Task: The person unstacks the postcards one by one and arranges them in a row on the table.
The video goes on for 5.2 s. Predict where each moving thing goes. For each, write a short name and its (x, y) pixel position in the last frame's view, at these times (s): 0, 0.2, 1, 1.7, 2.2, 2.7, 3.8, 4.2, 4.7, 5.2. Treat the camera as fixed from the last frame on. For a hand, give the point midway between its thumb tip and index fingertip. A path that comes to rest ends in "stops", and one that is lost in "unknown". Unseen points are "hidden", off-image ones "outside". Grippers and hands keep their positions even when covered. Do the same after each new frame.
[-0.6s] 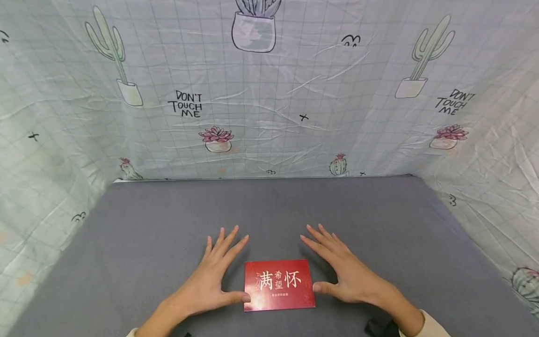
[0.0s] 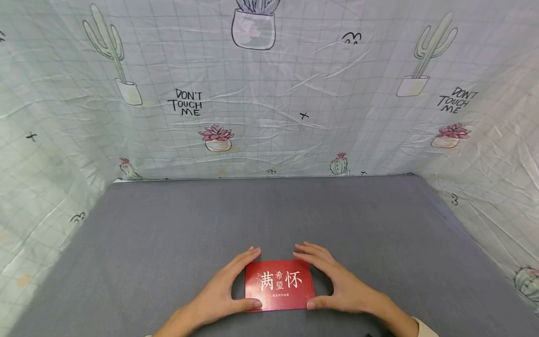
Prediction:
red postcard with large white characters: (280, 285) (280, 285) (280, 285) (281, 284) (280, 279) (277, 274) (233, 229) (219, 217) (198, 203) (189, 198)
left hand: (259, 278) (261, 286) (262, 289) (261, 289) (259, 284) (256, 279) (209, 232) (198, 221) (182, 205) (174, 199)
right hand: (300, 279) (299, 282) (294, 289) (295, 289) (296, 287) (299, 283) (253, 238) (240, 225) (216, 210) (204, 203)

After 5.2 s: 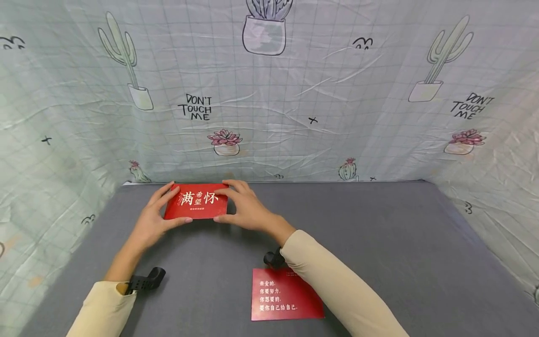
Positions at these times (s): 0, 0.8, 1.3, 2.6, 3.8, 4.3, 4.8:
left hand: (182, 202) (183, 207) (184, 209) (185, 212) (225, 224) (247, 259) (261, 287)
right hand: (212, 207) (210, 210) (210, 211) (211, 215) (259, 226) (288, 255) (300, 282)

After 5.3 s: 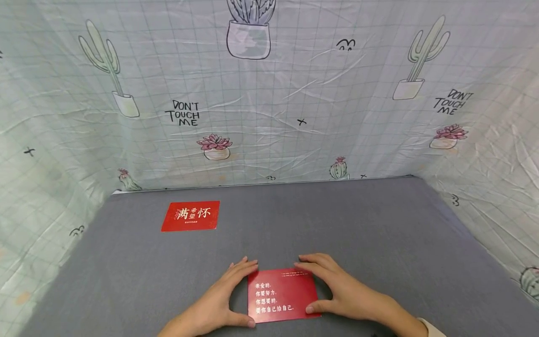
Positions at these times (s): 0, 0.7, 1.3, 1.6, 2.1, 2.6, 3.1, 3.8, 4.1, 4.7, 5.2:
red postcard with four lines of text: (283, 294) (283, 293) (283, 292) (283, 291) (283, 290) (281, 282) (272, 263) (260, 233) (256, 222) (249, 215) (247, 214)
left hand: (257, 294) (259, 298) (258, 297) (259, 296) (259, 296) (254, 288) (245, 269) (234, 237) (231, 225) (227, 217) (225, 215)
right hand: (299, 288) (300, 299) (299, 297) (299, 296) (299, 294) (302, 290) (293, 271) (280, 240) (276, 229) (266, 220) (262, 217)

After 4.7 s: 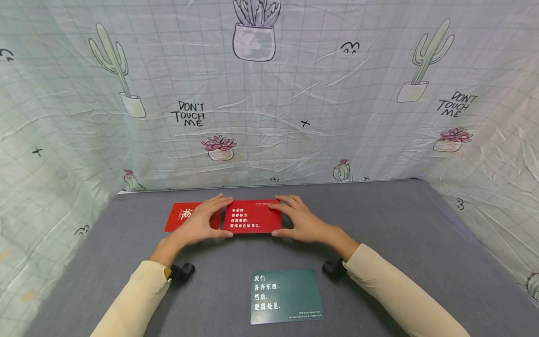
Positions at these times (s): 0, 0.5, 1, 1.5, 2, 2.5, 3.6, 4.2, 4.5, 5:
left hand: (230, 218) (228, 216) (228, 216) (228, 217) (227, 216) (226, 215) (226, 214) (223, 210) (221, 210) (234, 236)

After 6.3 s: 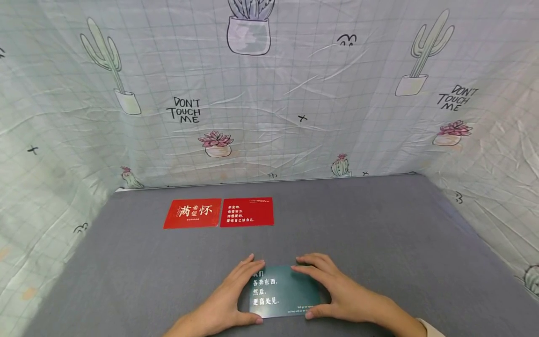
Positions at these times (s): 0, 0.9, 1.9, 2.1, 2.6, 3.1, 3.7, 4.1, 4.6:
dark green postcard with white text: (285, 290) (287, 290) (286, 282) (288, 274) (294, 251) (302, 228) (306, 216) (306, 209) (303, 209)
left hand: (263, 292) (263, 294) (264, 287) (265, 280) (271, 255) (278, 232) (281, 218) (282, 212) (280, 211)
right hand: (297, 292) (297, 296) (302, 292) (304, 282) (311, 260) (319, 237) (321, 223) (319, 214) (315, 212)

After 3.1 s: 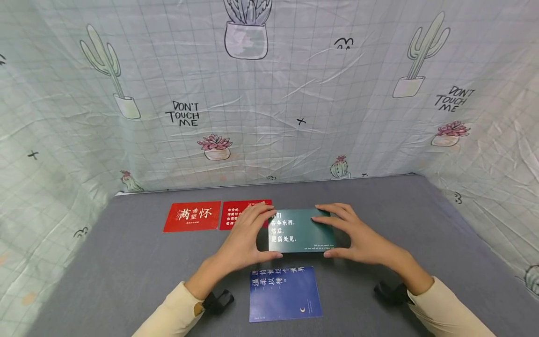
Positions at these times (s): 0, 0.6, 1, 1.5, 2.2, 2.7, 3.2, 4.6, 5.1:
dark green postcard with white text: (302, 230) (305, 217) (306, 211) (303, 210) stops
left hand: (277, 234) (280, 220) (281, 214) stops
right hand: (318, 239) (320, 224) (318, 216) (314, 214) stops

